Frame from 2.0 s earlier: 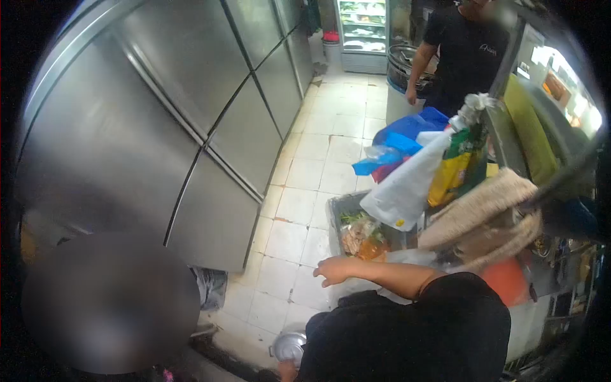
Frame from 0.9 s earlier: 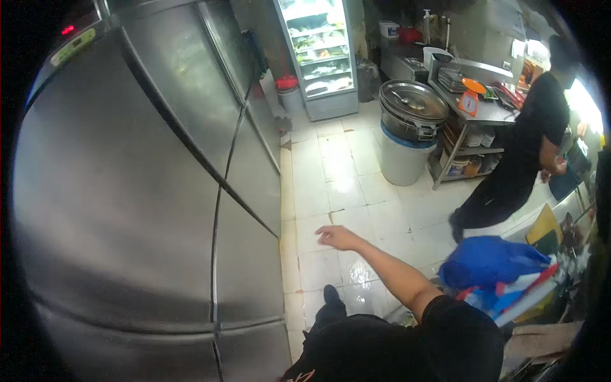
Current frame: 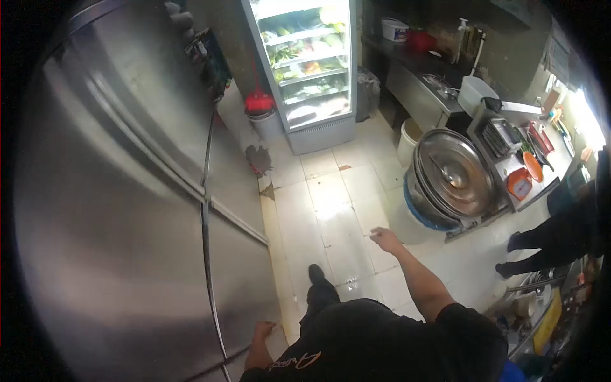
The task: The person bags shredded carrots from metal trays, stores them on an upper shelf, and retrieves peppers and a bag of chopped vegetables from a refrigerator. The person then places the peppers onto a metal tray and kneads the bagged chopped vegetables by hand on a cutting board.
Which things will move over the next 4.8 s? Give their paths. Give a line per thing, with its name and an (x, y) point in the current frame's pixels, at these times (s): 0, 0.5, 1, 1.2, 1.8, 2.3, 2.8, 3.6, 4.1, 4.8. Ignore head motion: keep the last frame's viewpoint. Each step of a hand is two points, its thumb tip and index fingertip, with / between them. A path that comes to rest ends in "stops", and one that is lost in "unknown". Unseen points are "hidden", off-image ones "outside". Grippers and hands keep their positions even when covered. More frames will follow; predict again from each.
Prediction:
glass refrigerator door: (307, 60) (307, 60) (311, 50) (312, 58) (310, 53) (414, 74) (408, 68) stops
clear bag of red and green peppers: (311, 68) (311, 68) (311, 68) (311, 68) (311, 68) (311, 68) (312, 62) (311, 55) (307, 54) (303, 46)
left hand: (275, 322)/(273, 321) (260, 134)/(253, 133) (257, 33)/(254, 32) (262, 34)/(255, 35) (268, 44)/(265, 44) (278, 65)/(277, 64) (307, 54)/(305, 57) (303, 56)/(302, 58) (308, 50)/(303, 51) (306, 49)/(305, 47)
right hand: (372, 242)/(374, 238) (383, 258)/(386, 259) (334, 127)/(337, 130) (334, 159)/(337, 163) (310, 108)/(313, 112) (380, 117)/(378, 117) (355, 133)/(355, 137) (315, 44)/(315, 42) (309, 47)/(311, 47) (311, 48)/(311, 49)

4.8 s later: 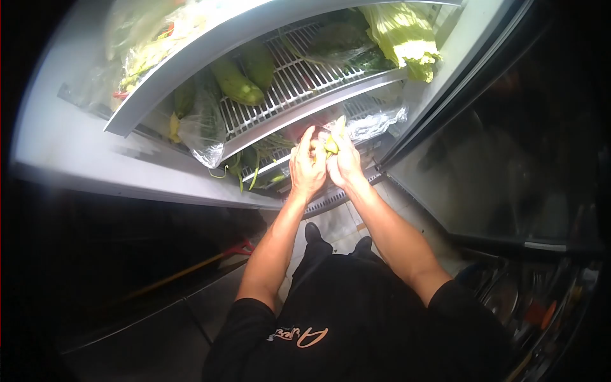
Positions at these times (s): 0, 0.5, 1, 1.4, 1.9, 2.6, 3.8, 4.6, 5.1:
handful of red and green peppers: (330, 144) (345, 139) (357, 146) (339, 151) (333, 161) (342, 184) (360, 187) (390, 200) (407, 230)
clear bag of red and green peppers: (310, 131) (320, 134) (327, 128) (320, 122) (313, 135) (317, 128) (320, 133) (337, 122) (330, 139)
left hand: (324, 149)/(316, 132) (316, 126)/(304, 133) (332, 134)/(317, 128) (319, 131)/(308, 128) (330, 169)/(323, 156) (323, 139)/(308, 141) (351, 178)/(345, 162) (339, 124)/(329, 126) (332, 121)/(326, 120)
right hand: (333, 133)/(332, 129) (338, 138)/(338, 134) (349, 147)/(344, 142) (330, 159)/(324, 146) (334, 144)/(325, 141) (343, 169)/(340, 155) (360, 175)/(343, 167) (396, 185)/(376, 170) (406, 212)/(386, 201)

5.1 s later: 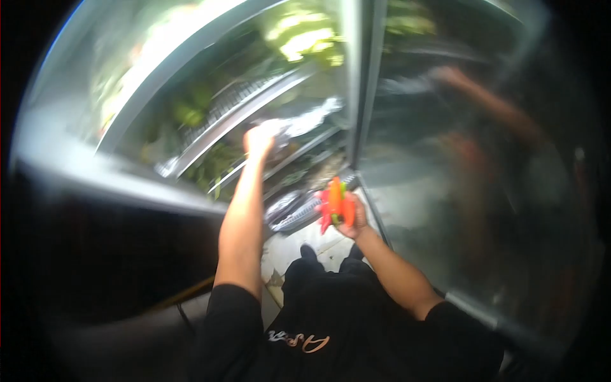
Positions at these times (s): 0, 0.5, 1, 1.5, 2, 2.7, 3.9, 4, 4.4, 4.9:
handful of red and green peppers: (336, 204) (354, 247) (397, 299) (490, 314) (555, 247) (560, 231) stops
single small red-green chili pepper: hidden (352, 210) (352, 210) (352, 210) (352, 210) (352, 210) (352, 210) (352, 210) (351, 211) (367, 245)
left hand: (275, 126)/(273, 126) (240, 140)/(225, 133) (310, 228)/(301, 221) (501, 332)/(512, 321) (572, 246)/(569, 232) (421, 307)/(415, 301) (350, 304)/(338, 299) stops
right hand: (348, 193)/(328, 186) (379, 261)/(365, 247) (420, 322)/(417, 304) (507, 332)/(508, 322) (573, 260)/(570, 253) (493, 290)/(488, 283) (361, 228)/(362, 223) (359, 224)/(360, 220) (352, 216)/(353, 214) (367, 241)/(369, 242)

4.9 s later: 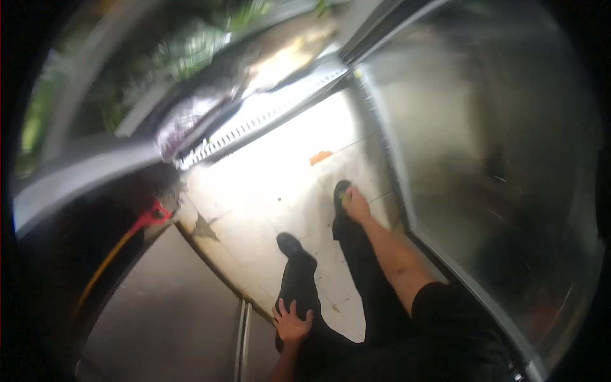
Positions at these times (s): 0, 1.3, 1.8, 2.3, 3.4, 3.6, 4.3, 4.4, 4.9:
left hand: (311, 314)/(293, 302) (379, 341)/(370, 328) (414, 286)/(396, 275) (451, 268)/(429, 264) (488, 227)/(461, 229) (481, 224)/(454, 225) (453, 234)/(424, 229) (456, 228)/(425, 221) (448, 243)/(414, 222)

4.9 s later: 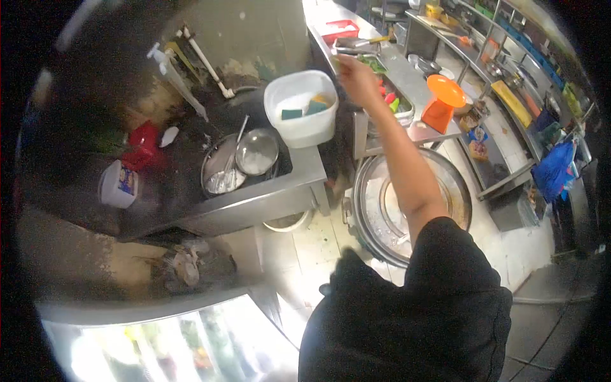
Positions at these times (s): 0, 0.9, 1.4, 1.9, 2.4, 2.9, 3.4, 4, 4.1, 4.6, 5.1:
glass refrigerator door: (172, 344) (199, 295) (182, 201) (237, 288) stops
clear bag of red and green peppers: hidden outside outside outside (180, 375) outside (183, 367) (241, 344) (247, 344) (258, 346) (256, 342)
left hand: (268, 333)/(272, 331) (361, 355)/(355, 355) outside outside outside outside (175, 376)/(171, 376) (172, 368)/(165, 376) (167, 369)/(159, 374) (161, 370)/(153, 369) (182, 364)/(168, 367)
right hand: (340, 75)/(335, 58) (381, 332)/(348, 316) (326, 262)/(330, 233) (345, 335)/(336, 322) (253, 368)/(234, 355) outside/(183, 375) (186, 364)/(181, 360) (244, 340)/(241, 338) (250, 340)/(247, 337) (262, 341)/(258, 337) (261, 339)/(256, 334)

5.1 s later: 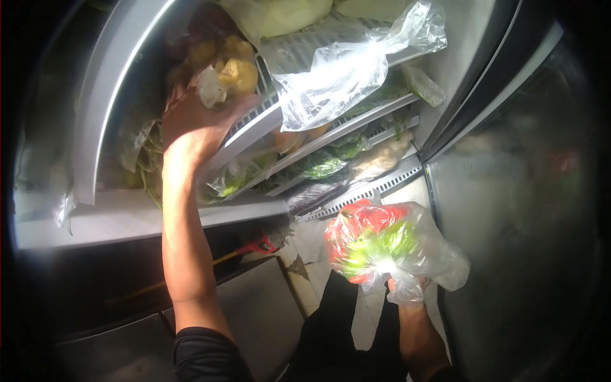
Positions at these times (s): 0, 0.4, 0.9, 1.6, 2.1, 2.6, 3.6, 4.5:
clear bag of red and green peppers: (384, 244) (373, 242) (365, 232) (370, 236) (233, 155) (169, 109) hidden hidden
clear bag of pale yellow vegetable pieces: (220, 74) (205, 107) (188, 230) (215, 301) (229, 331) (246, 357) outside hidden
left hand: (250, 96)/(211, 61) (158, 128)/(149, 126) (108, 283)/(122, 268) (192, 305)/(204, 315) (217, 327)/(223, 338) (228, 355)/(235, 358) unknown
right hand: (400, 262)/(403, 242) (388, 266)/(396, 246) (362, 260)/(365, 239) (384, 274)/(383, 260) (231, 222)/(246, 153) (168, 180)/(161, 121) outside unknown

